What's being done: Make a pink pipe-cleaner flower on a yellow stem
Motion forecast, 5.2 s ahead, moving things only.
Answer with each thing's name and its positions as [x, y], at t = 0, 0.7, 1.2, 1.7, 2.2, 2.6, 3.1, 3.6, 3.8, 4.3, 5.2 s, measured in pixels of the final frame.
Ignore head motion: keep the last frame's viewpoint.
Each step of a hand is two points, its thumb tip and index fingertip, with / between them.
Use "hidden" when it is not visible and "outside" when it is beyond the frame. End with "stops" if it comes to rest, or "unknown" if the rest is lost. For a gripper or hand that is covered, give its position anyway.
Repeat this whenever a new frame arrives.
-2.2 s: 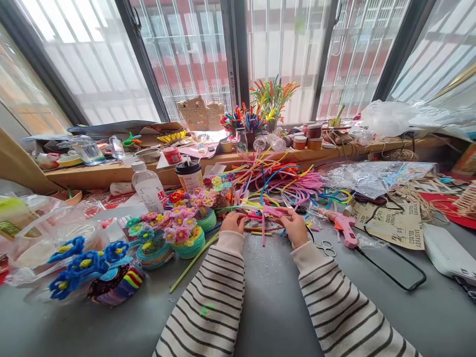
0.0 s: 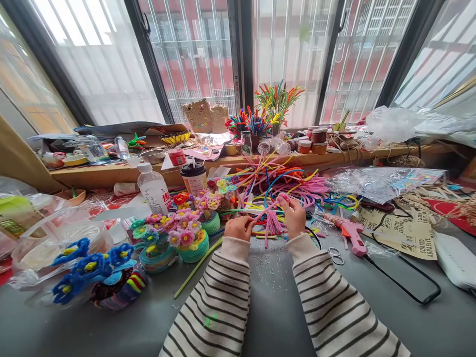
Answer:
pink pipe-cleaner flower: [283, 201] [266, 207] [259, 204] [246, 198] [249, 200] [247, 217] [251, 207] [247, 206] [242, 208] [244, 202] [247, 201]
left hand: [254, 222]/[253, 222] [257, 223]/[258, 221] [256, 220]/[256, 223] [254, 216]/[253, 220] [256, 218]/[256, 221] [272, 233]/[266, 230] [268, 230]/[262, 228] [262, 225]/[259, 225] [260, 223]/[257, 222] [254, 219]/[254, 217] [254, 219]/[252, 216]
right hand: [281, 199]/[279, 199] [263, 208]/[260, 206] [257, 216]/[255, 216] [272, 229]/[272, 228] [275, 233]/[274, 229] [275, 234]/[274, 228] [279, 259]/[272, 250] [299, 212]/[295, 208] [302, 221]/[303, 223] [308, 225]/[305, 225] [344, 262]/[342, 262]

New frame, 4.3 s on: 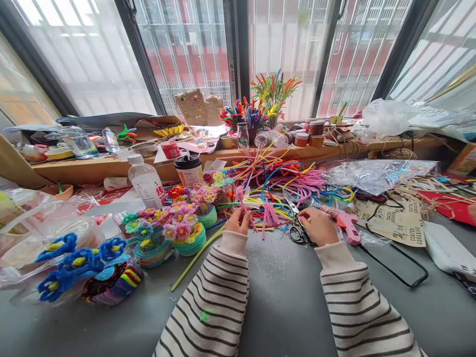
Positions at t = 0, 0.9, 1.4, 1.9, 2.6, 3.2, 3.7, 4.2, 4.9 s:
pink pipe-cleaner flower: [240, 195] [243, 194] [246, 194] [246, 194] [250, 196] [241, 192] [243, 193] [238, 193] [244, 193]
small silver scissors: hidden [332, 250] [335, 257] [342, 249] [270, 232] [265, 238] [265, 249] stops
right hand: [304, 217]/[301, 217] [338, 251]/[336, 251] [350, 262]/[352, 267] [342, 257]/[350, 267] [265, 238]/[266, 244] [269, 249]/[262, 258] [263, 261]/[264, 268] [260, 254]/[272, 264] [267, 258]/[263, 265]

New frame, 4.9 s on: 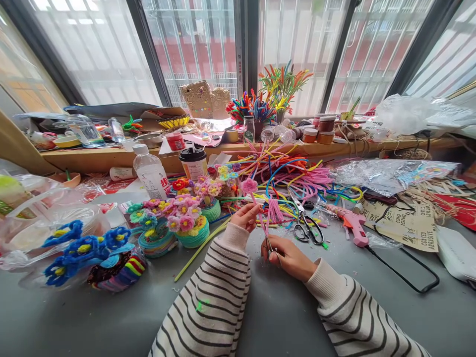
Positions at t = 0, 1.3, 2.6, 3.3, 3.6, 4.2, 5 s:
right hand: [271, 255]/[266, 262] [270, 246]/[273, 260] [267, 246]/[277, 256] [274, 255]/[268, 262] [275, 252]/[268, 259] [266, 248]/[278, 255] [268, 246]/[277, 254]

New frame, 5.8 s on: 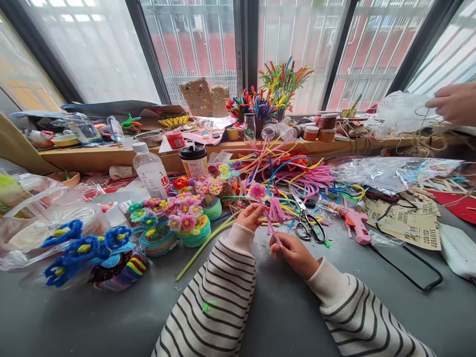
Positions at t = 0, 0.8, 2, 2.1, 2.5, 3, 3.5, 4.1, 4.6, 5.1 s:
pink pipe-cleaner flower: [257, 192] hidden [256, 199] [260, 201] [259, 201] [247, 197] [253, 203] [258, 211] [267, 218] [268, 217]
small silver scissors: [274, 239] [274, 241] [274, 239] [274, 240] [277, 241] [286, 239] [299, 245] [312, 246] [292, 239] [291, 237]
right hand: [272, 245]/[276, 255] [277, 248]/[275, 261] [273, 246]/[277, 259] [275, 246]/[275, 258] [272, 245]/[281, 254] [285, 247]/[297, 251] [299, 255]/[306, 251] [322, 252]/[323, 248] [300, 244]/[302, 238] [296, 245]/[302, 239]

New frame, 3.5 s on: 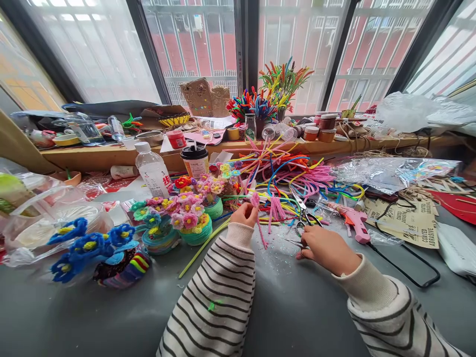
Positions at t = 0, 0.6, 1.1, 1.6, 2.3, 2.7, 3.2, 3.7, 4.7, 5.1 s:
pink pipe-cleaner flower: [254, 202] [259, 211] [268, 217] stops
small silver scissors: [299, 244] [312, 245] [292, 238] stops
left hand: [257, 207]/[256, 214] [261, 223]/[252, 219] [265, 246]/[268, 241] [266, 238]/[267, 238] [255, 218]/[255, 214] [205, 231]/[207, 221] [168, 244]/[169, 237] [179, 231]/[177, 231] [179, 231]/[170, 222] [178, 227]/[170, 217]
right hand: [300, 254]/[306, 250] [322, 251]/[323, 247] [300, 243]/[303, 237] [297, 244]/[303, 238] stops

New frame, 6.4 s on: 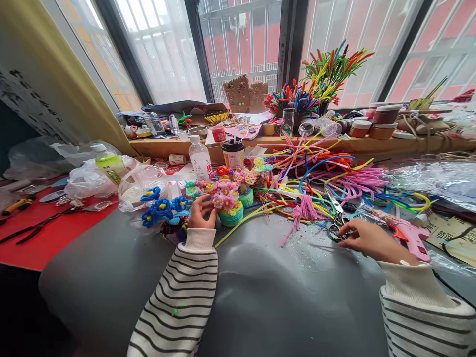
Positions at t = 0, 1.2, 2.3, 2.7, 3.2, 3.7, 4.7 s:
left hand: [217, 208]/[207, 196] [223, 209]/[212, 196] [226, 212]/[214, 193] [231, 208]/[213, 191] [228, 208]/[212, 194] [229, 208]/[212, 194] [215, 206]/[207, 197]
right hand: [341, 242]/[340, 239] [303, 235]/[301, 235] [352, 251]/[350, 250] [350, 250]/[347, 248] [240, 200]/[239, 200] [237, 203]/[236, 205] [263, 200]/[258, 206]

